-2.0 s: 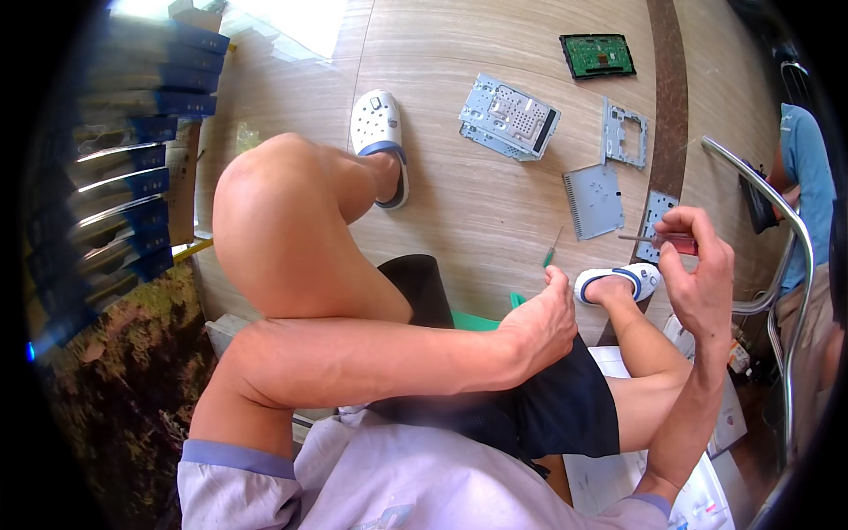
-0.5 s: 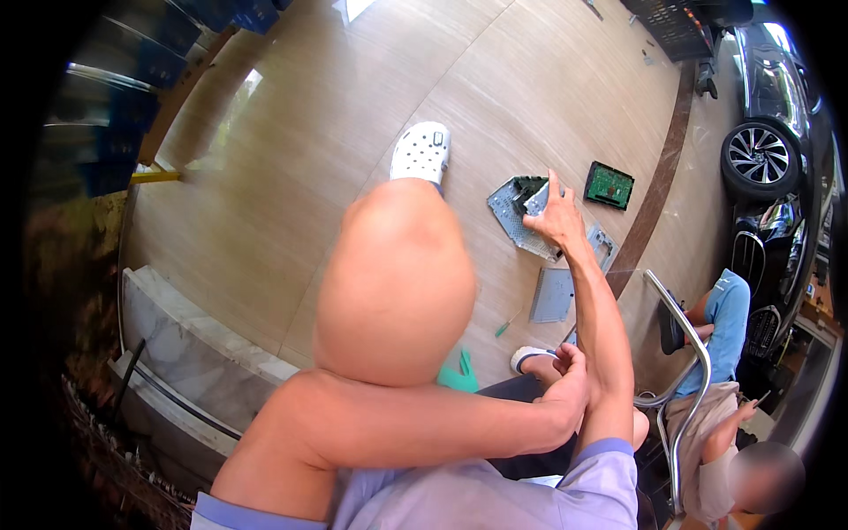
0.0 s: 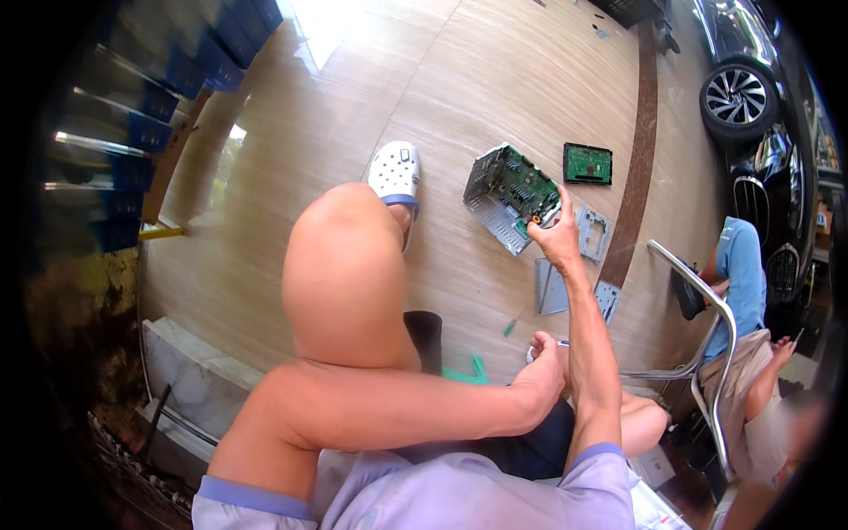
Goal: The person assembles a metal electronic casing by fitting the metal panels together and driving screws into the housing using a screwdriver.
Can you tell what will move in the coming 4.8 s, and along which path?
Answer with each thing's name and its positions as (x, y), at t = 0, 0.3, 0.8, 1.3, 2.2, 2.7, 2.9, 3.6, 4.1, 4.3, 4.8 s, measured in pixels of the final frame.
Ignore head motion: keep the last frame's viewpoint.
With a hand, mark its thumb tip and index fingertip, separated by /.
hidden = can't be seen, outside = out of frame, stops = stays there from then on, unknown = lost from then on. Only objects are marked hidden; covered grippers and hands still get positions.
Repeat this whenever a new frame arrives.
red-handled screwdriver: (546, 278) (548, 302) hidden hidden (496, 323) stops
metal housing with circuit board: (510, 197) (506, 222) (514, 237) (505, 244) stops
slotted rectangular metal panel: (606, 301) (606, 301) (606, 301) (606, 301) (606, 301) (593, 307) (591, 301) (607, 321) (681, 316) (694, 296) (670, 274)
left hand: (526, 389)/(532, 372) (511, 386)/(515, 369) (503, 382)/(503, 368) (514, 384)/(513, 380) (498, 378)/(505, 372) (485, 363)/(489, 356) (495, 364)/(499, 357) (506, 372)/(509, 365) (557, 341)/(576, 328) (589, 325)/(600, 301) (638, 302)/(620, 291)
right hand: (531, 222)/(560, 187) (525, 253)/(554, 211) (523, 267)/(553, 232) (510, 286)/(534, 248) (589, 302)/(599, 298) (592, 326)/(597, 329) (590, 321)/(590, 322) (601, 328)/(599, 327) (694, 338)/(689, 338) (711, 320)/(703, 322) (657, 308)/(648, 291)

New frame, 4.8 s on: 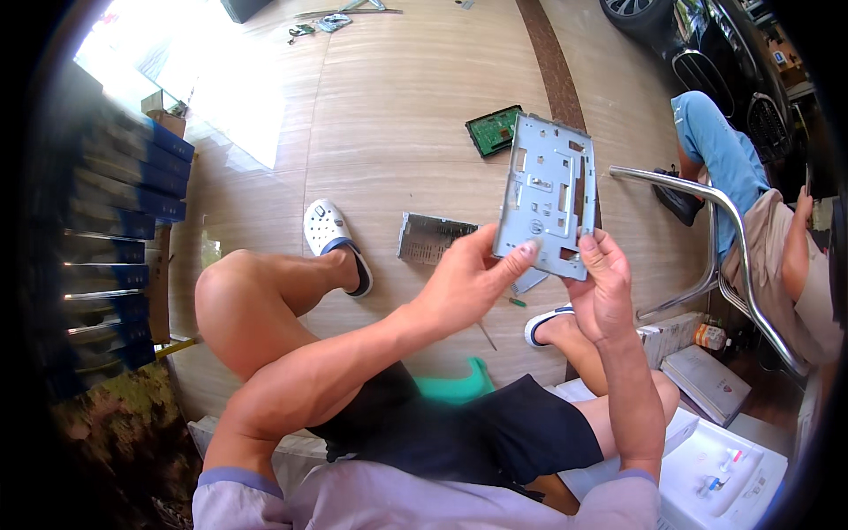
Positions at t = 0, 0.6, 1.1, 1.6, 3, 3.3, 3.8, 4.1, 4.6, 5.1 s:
slotted rectangular metal panel: (546, 195) (504, 236) (475, 243) (450, 240) (443, 241) (442, 237) (440, 239) stops
left hand: (531, 244)/(525, 241) (456, 242)/(467, 244) (437, 206)/(433, 211) (410, 252)/(398, 248) (407, 250)/(391, 249) (406, 248)/(391, 246) (401, 242)/(388, 245) (399, 236)/(389, 240) (398, 231)/(383, 228) (395, 226)/(390, 202)
right hand: (583, 238)/(569, 224) (577, 229)/(556, 232) (533, 239)/(526, 244) (493, 245)/(490, 244) (477, 248)/(487, 242) (479, 248)/(489, 241) (482, 246)/(485, 245) (482, 247)/(484, 245) (481, 251)/(482, 256) (477, 251)/(476, 261)

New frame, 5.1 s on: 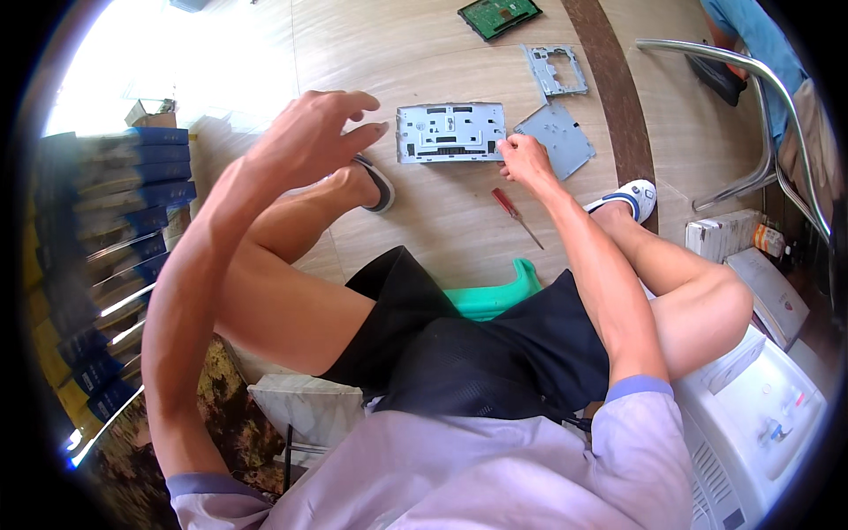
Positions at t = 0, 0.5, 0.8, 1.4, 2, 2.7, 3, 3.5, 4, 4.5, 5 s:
slotted rectangular metal panel: (450, 132) (471, 137) (473, 137) (478, 136) (483, 135) (447, 136) (441, 138) (443, 136) (473, 125) (452, 134) (446, 133)
left hand: (381, 121)/(375, 100) (482, 309)/(478, 303) (347, 179)/(390, 139) (315, 219)/(315, 175) (316, 219)/(315, 175) (312, 235)/(311, 192) (306, 240)/(305, 197) (309, 245)/(308, 201) (307, 238)/(305, 196) stops
right hand: (503, 142)/(505, 154) (507, 147)/(509, 155) (517, 147)/(527, 149) (523, 146)/(532, 146) (527, 143)/(541, 141) (466, 169)/(447, 104) (466, 167)/(438, 109) (470, 165)/(440, 110) (499, 157)/(470, 94) (479, 160)/(451, 103) (472, 161)/(449, 103)

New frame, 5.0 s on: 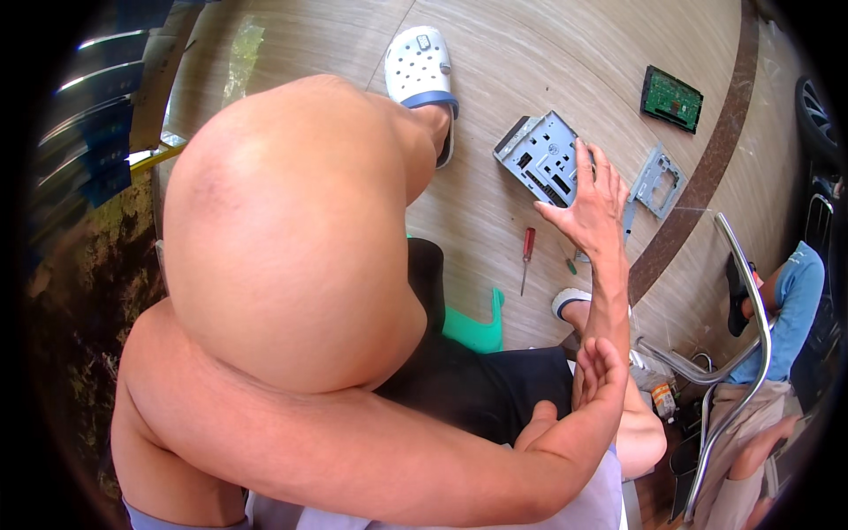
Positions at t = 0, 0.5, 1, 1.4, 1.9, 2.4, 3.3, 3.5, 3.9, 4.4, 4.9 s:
slotted rectangular metal panel: (550, 162) (546, 162) (543, 165) (548, 163) (550, 169) (550, 170) (547, 162) (565, 146) (546, 172) (546, 176) (563, 180)
left hand: (396, 262)/(429, 198) (400, 268)/(433, 201) (407, 265)/(437, 195) (417, 268)/(445, 199) (426, 273)/(454, 202) (466, 286)/(492, 214) (557, 353)/(585, 314) (729, 257)/(692, 252) (546, 72)/(535, 65) (527, 93)/(525, 100) (499, 97)/(495, 91)
right hand: (547, 206)/(580, 143) (544, 206)/(573, 142) (540, 208)/(565, 146) (543, 205)/(571, 140) (548, 216)/(604, 157) (553, 224)/(605, 170) (549, 216)/(598, 165) (553, 217)/(600, 171) (546, 233)/(594, 178) (538, 229)/(591, 170) (632, 315)/(646, 290)

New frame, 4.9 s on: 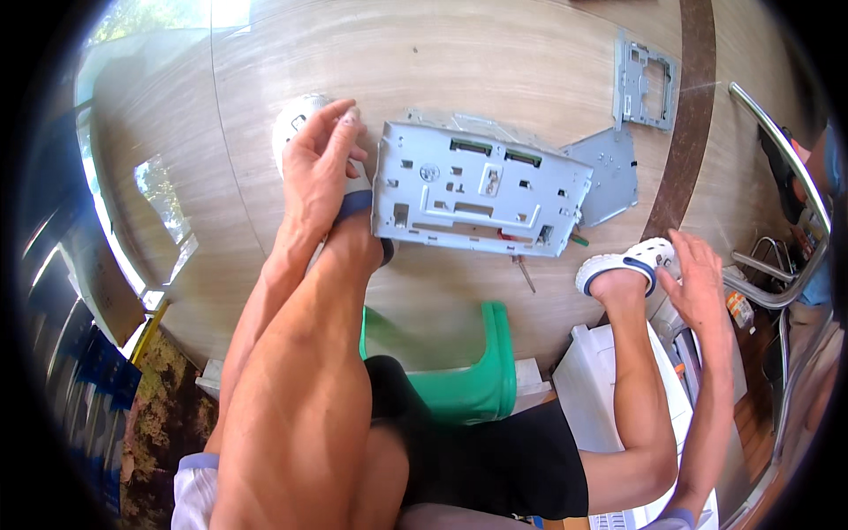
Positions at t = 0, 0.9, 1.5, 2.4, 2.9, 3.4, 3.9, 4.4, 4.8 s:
red-handled screwdriver: (517, 260) (517, 260) (517, 260) (517, 260) (517, 260) (517, 260) (517, 260) (502, 256) (568, 288)
small screw: hidden hidden hidden hidden (650, 112) (602, 103) (527, 97) (420, 104) (350, 134)
left hand: (347, 115)/(348, 103) (314, 105)/(316, 104) (313, 104)/(316, 103) (328, 101)/(328, 102) (471, 42)/(470, 21) (499, 2)/(515, 8) outside/(458, 20) (407, 61)/(434, 114) (341, 97)/(369, 151)
right hand: (673, 273)/(683, 233) (616, 155)/(613, 149) (617, 140)/(618, 135) (618, 138)/(620, 138) (662, 111)/(645, 114) (593, 20)/(499, 42) (664, 146)/(645, 141) (496, 246)/(509, 226) (610, 289)/(614, 281)

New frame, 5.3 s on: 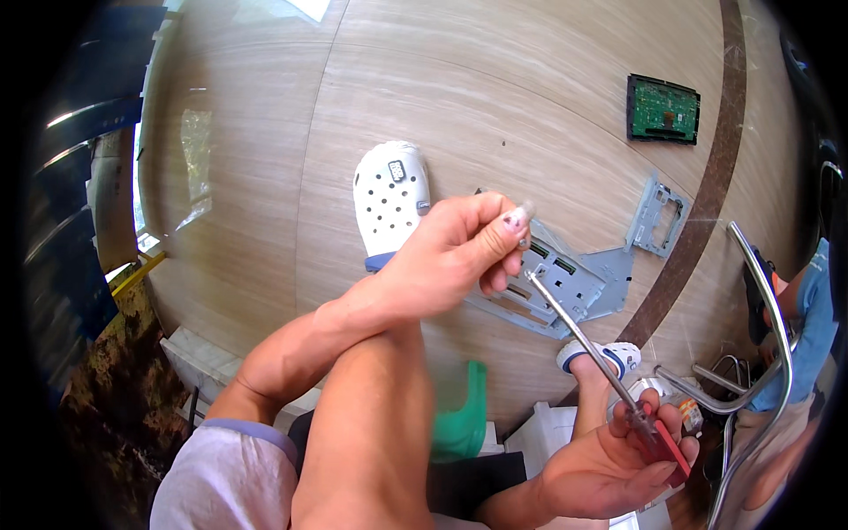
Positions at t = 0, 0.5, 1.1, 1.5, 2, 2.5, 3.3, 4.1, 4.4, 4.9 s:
red-handled screwdriver: (620, 390) (620, 371) (622, 365) (621, 363) (613, 360) (612, 357) (595, 353) (564, 349) (568, 343) (560, 338)
small screw: (525, 244) (534, 252) (539, 254) (539, 250) (527, 241) (527, 237) (512, 239) hidden hidden hidden
left hand: (530, 210)/(520, 250) (536, 230)/(528, 259) (542, 235)/(532, 259) (540, 228)/(537, 251) (529, 208)/(527, 244) (530, 203)/(527, 241) (506, 213)/(500, 243) (511, 213)/(506, 229) (509, 217)/(510, 223) (515, 218)/(519, 224)
right hand: (671, 475)/(692, 426) (672, 463)/(693, 421) (671, 453)/(689, 413) (664, 452)/(690, 412) (661, 457)/(701, 422) (663, 460)/(705, 426) (597, 361)/(595, 318) (558, 302)/(528, 251) (571, 298)/(531, 244) (559, 289)/(530, 255)

